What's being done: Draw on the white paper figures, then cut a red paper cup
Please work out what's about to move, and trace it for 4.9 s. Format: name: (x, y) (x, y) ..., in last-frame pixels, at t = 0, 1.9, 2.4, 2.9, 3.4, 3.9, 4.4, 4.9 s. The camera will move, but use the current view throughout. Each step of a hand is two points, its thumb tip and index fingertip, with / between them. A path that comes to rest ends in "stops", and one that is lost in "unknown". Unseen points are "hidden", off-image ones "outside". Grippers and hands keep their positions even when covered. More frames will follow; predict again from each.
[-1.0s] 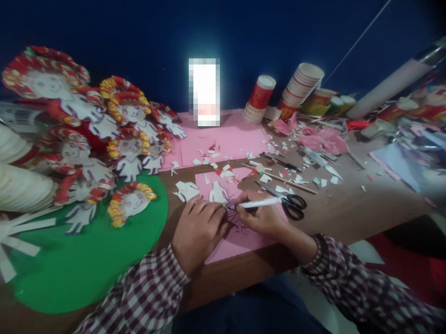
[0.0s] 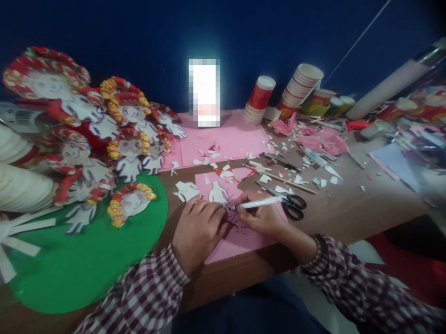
white marker pen: (258, 203) (273, 190) (270, 190) (271, 190) (270, 187) (273, 187) stops
white paper figure: (218, 195) (226, 211) (226, 211) (226, 211) (219, 200) (218, 197) stops
right hand: (239, 208)/(239, 208) (250, 197)/(250, 199) (247, 197)/(248, 198) (249, 198)/(247, 197) (246, 193)/(247, 194) (248, 189)/(249, 191) stops

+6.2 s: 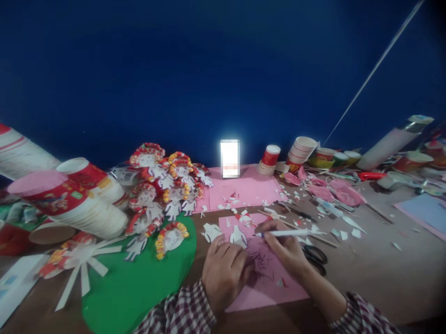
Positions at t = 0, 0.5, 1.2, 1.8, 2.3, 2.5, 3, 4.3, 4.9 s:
white marker pen: (284, 233) (309, 242) (267, 222) (260, 224) (265, 221) (267, 221) (261, 222) (258, 225) (258, 225)
left hand: (250, 264)/(251, 256) (259, 285)/(254, 278) (251, 268)/(245, 248) (250, 265)/(244, 249) stops
right hand: (264, 231)/(264, 233) (282, 242)/(282, 238) (249, 224)/(249, 223) (246, 225)/(247, 226) (249, 221)/(249, 223) (251, 221)/(250, 219) (245, 224)/(246, 225) (243, 227)/(242, 225) (243, 228)/(242, 226)

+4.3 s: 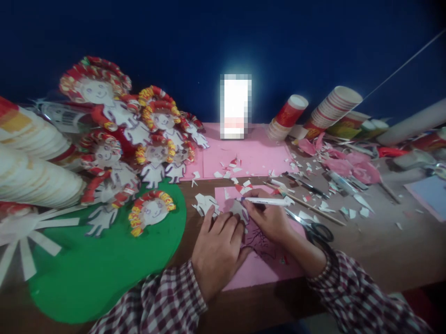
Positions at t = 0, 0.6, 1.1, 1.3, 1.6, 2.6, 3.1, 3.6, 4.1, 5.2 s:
right hand: (246, 202)/(245, 199) (246, 203)/(245, 201) (247, 203)/(245, 201) (247, 203)/(245, 201) (246, 204)/(245, 202) (246, 205)/(245, 205) (245, 207)/(243, 206) stops

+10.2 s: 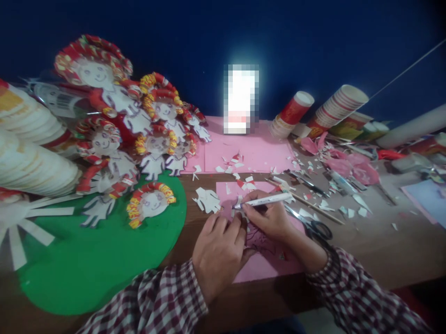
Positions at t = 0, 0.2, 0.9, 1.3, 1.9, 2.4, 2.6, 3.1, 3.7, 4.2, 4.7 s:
white marker pen: (266, 199) (273, 195) (278, 191) (278, 191) (283, 187) (285, 187) (286, 184) (275, 190) (270, 197) (268, 197) (263, 200)
left hand: (253, 248)/(245, 225) (255, 248)/(247, 221) (258, 253)/(246, 232) (260, 251)/(245, 233) (261, 252)/(246, 233) (260, 252)/(247, 232) (260, 252)/(246, 233) (257, 252)/(247, 229) (256, 252)/(246, 228) (259, 256)/(247, 233) (259, 257)/(245, 235)
right hand: (245, 206)/(245, 206) (250, 200)/(249, 201) (252, 195)/(251, 193) (253, 197)/(251, 193) (257, 191)/(258, 198) (260, 191)/(260, 191) (259, 191)/(259, 192) (254, 198)/(252, 196) (250, 204)/(250, 205) (248, 205)/(249, 207) (246, 208)/(246, 209)

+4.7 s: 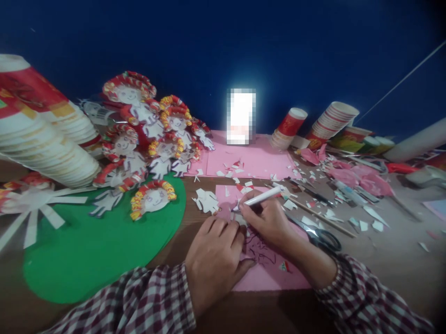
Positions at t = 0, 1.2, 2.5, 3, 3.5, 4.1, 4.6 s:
right hand: (242, 206)/(243, 209) (241, 208)/(241, 209) (241, 208)/(241, 211) (241, 210)/(241, 215) stops

